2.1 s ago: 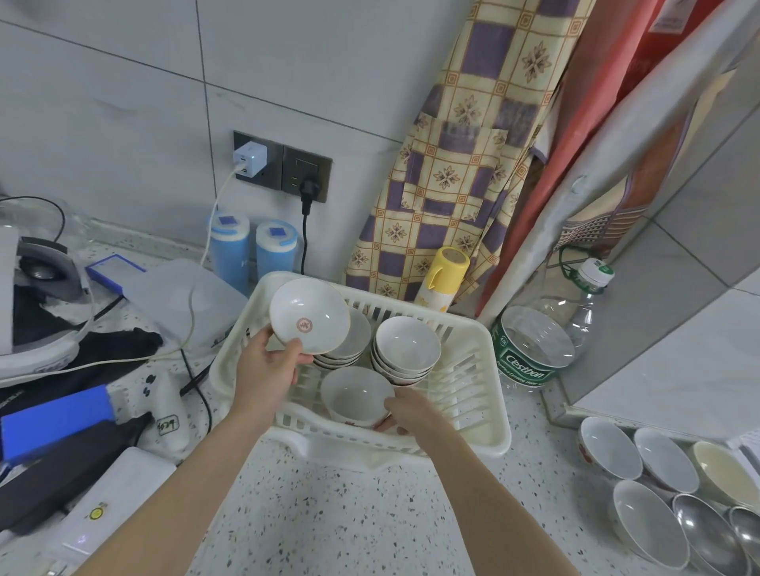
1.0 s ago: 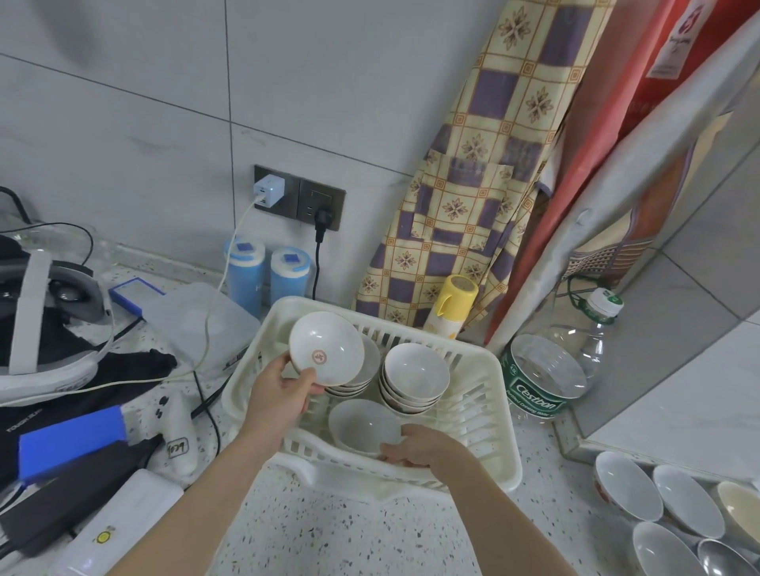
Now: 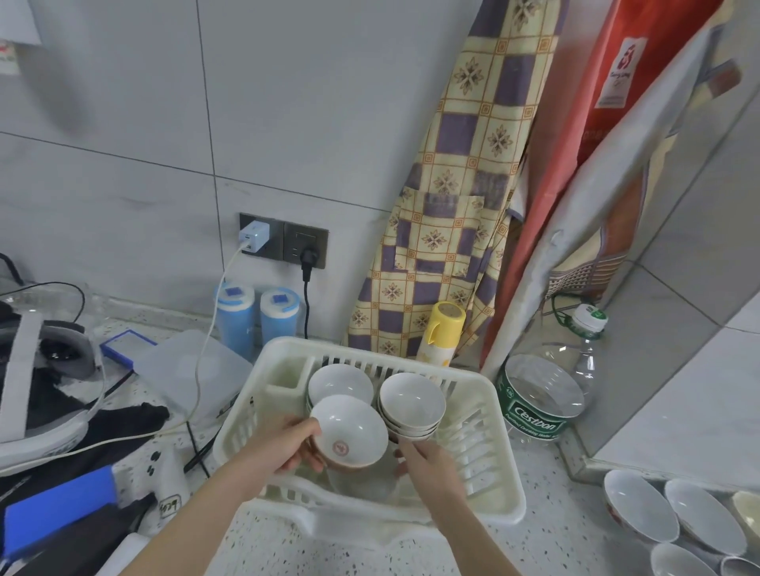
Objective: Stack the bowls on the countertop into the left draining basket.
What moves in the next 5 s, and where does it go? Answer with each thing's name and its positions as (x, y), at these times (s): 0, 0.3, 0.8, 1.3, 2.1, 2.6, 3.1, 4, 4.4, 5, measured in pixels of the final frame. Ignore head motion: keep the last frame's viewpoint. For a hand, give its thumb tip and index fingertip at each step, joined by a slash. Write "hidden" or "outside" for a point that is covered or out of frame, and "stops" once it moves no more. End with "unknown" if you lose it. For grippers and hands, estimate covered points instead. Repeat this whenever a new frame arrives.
white bowl with red emblem: (349, 431) (364, 447) (362, 457) (362, 462) (359, 463) (343, 457) stops
off-white ceramic bowl: (682, 563) (682, 563) (682, 563) (682, 563) (682, 563) (682, 563) (682, 563) (682, 563) outside outside
left hand: (317, 429)/(321, 434) (333, 444)/(332, 451) (330, 459)/(336, 453) (333, 458)/(326, 446) (334, 460)/(322, 466) (332, 420)/(333, 420) (544, 546)/(569, 559) (614, 504)/(600, 509) (627, 523)/(623, 525) (605, 514)/(610, 519)
right hand: (402, 440)/(393, 455) (395, 469)/(381, 461) (401, 472)/(383, 468) (400, 481)/(393, 473) (390, 480)/(404, 493) (420, 450)/(411, 460) outside outside outside outside

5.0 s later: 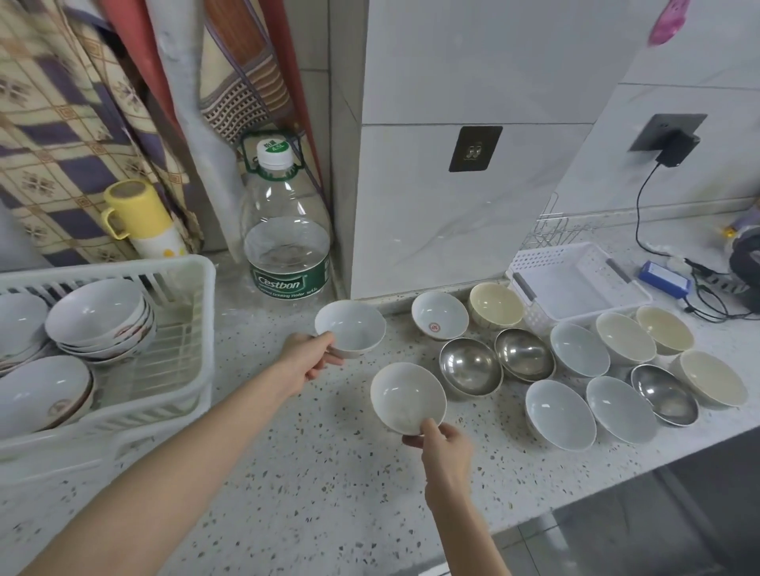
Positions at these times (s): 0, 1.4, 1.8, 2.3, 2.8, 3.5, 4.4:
white bowl with red outer pattern: (350, 328) outside outside outside outside outside (11, 385)
off-white ceramic bowl: (407, 398) (17, 381) (6, 388) (16, 396) (29, 396) outside hidden
left hand: (329, 348)/(333, 351) outside outside outside outside outside outside
right hand: (424, 427)/(418, 423) (56, 386)/(65, 362) (39, 379)/(54, 363) (58, 381)/(55, 395) (69, 381)/(73, 395) (30, 376)/(25, 397) (54, 390)/(62, 397)

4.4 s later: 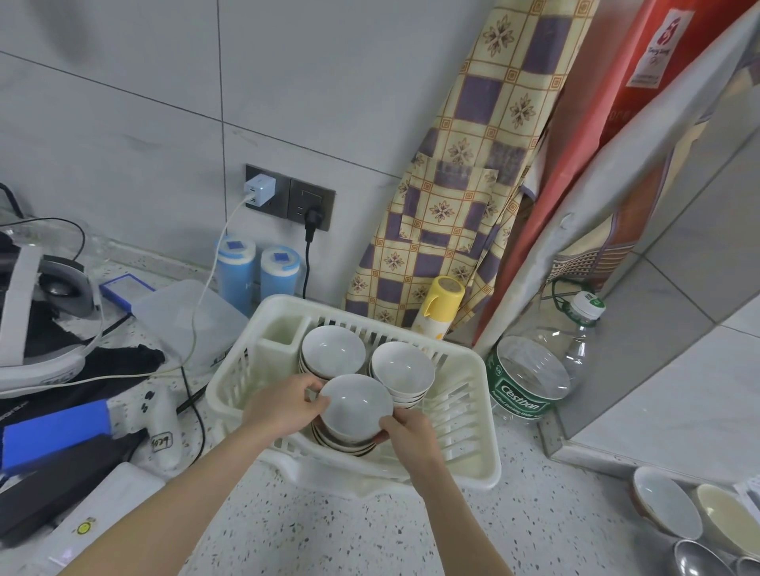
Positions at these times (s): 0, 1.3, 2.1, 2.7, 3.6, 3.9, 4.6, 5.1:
left hand: (329, 390)/(325, 385) (321, 403)/(300, 419) (308, 380)/(311, 372) outside outside outside outside outside
right hand: (383, 426)/(376, 432) (385, 426)/(380, 443) (404, 419)/(390, 428) outside outside outside outside outside

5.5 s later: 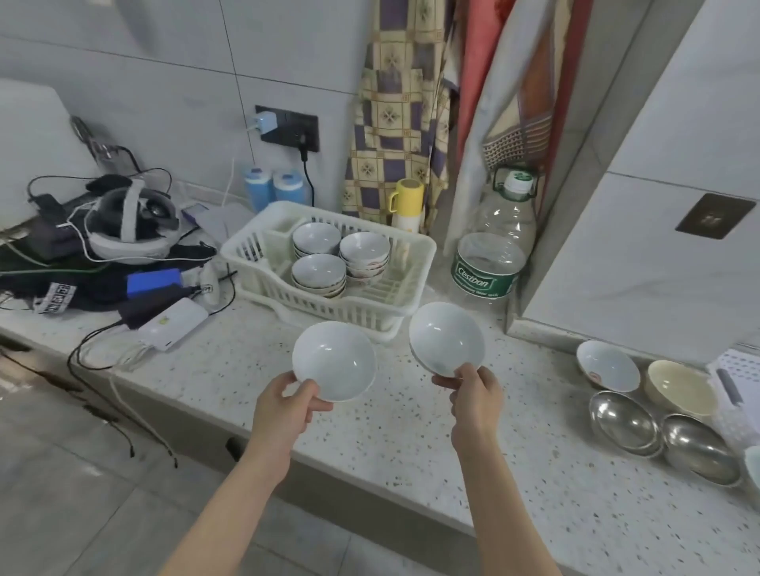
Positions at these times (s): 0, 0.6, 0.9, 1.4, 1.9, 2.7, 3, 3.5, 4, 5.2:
pale blue-white bowl: (334, 361) (306, 280) (311, 252) (319, 244) (329, 243) (320, 238) (321, 240) (334, 246) (373, 272) (372, 296)
pale blue-white bowl: (446, 340) (393, 268) (377, 273) (368, 282) (368, 287) (369, 297) (368, 297) (367, 296) (369, 294) hidden
left hand: (312, 383)/(306, 367) (286, 293)/(286, 285) (293, 263)/(296, 258) (304, 255)/(312, 260) (314, 252)/(316, 250) (308, 249)/(311, 244) (310, 251)/(313, 244) (318, 254)/(321, 255) (349, 269)/(355, 273) (355, 294)/(339, 291)
right hand: (459, 376)/(453, 368) (408, 278)/(408, 279) (396, 279)/(391, 293) (387, 289)/(389, 291) (385, 296)/(385, 288) (382, 310)/(398, 300) (381, 307)/(392, 300) (385, 297)/(389, 298) (393, 264)/(387, 270) (403, 295)/(401, 297)

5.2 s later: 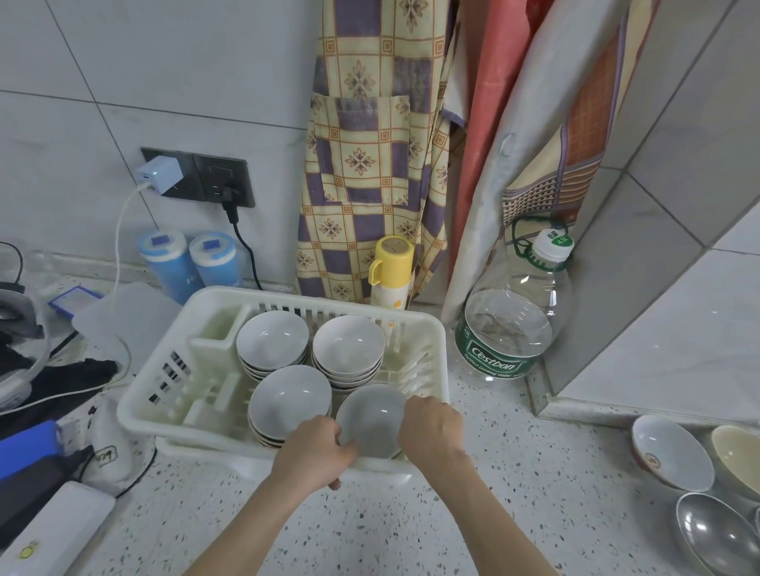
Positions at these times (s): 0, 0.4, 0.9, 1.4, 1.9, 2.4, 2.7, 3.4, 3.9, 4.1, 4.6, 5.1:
white bowl with red emblem: (672, 454) (672, 454) (672, 454) (672, 454) (672, 454) (672, 454) (672, 454) (672, 451) (648, 447) (643, 443) (580, 439) (380, 407)
pale celadon bowl: hidden hidden hidden outside outside outside outside outside outside outside outside (545, 447)
left hand: (353, 438)/(331, 449) (347, 441)/(328, 449) (344, 442)/(326, 450) (300, 501)/(311, 485) outside (611, 519)/(610, 523) (636, 483)/(627, 491) (650, 465)/(645, 473) (624, 473)/(622, 466) (614, 469)/(618, 464) (538, 467)/(549, 469) (352, 444)/(367, 445)
right hand: (419, 417)/(413, 415) (418, 428)/(409, 428) (406, 430)/(406, 450) (442, 540)/(428, 510) outside outside outside outside outside outside outside (570, 476)/(554, 476)

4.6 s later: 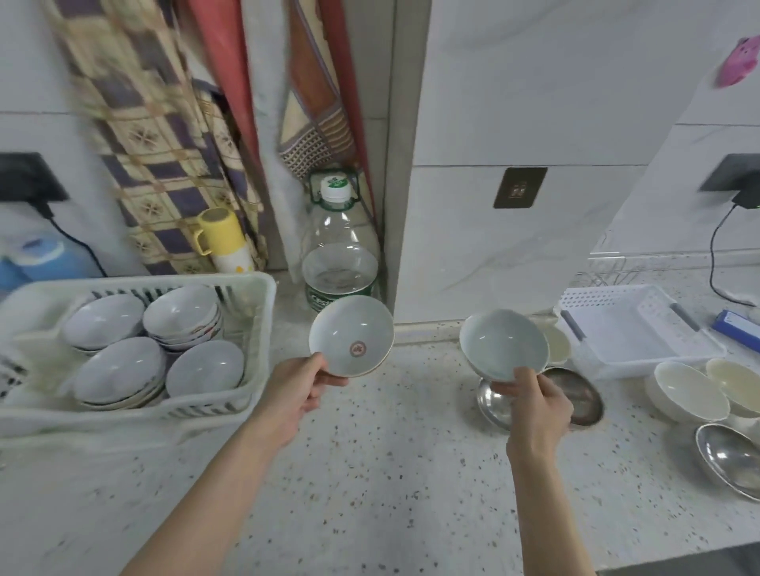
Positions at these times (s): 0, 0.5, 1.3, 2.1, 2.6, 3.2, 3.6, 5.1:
white bowl with red emblem: (351, 336) (158, 343) (75, 349) (107, 346) (114, 353) (171, 358) (174, 368) (203, 366)
pale celadon bowl: (503, 346) (298, 341) (190, 361) (201, 369) (209, 370) hidden hidden hidden
left hand: (323, 367)/(337, 367) (146, 381)/(163, 379) (68, 381)/(85, 384) (101, 378)/(115, 379) (101, 375)/(115, 380) (154, 368)/(162, 380) (164, 362)/(158, 361) (343, 399)/(349, 406)
right hand: (517, 374)/(500, 375) (330, 362)/(315, 365) (219, 348)/(231, 327) (236, 364)/(245, 355) (236, 345)/(234, 356) (225, 360)/(216, 357) (231, 368)/(224, 371) (422, 395)/(407, 383)

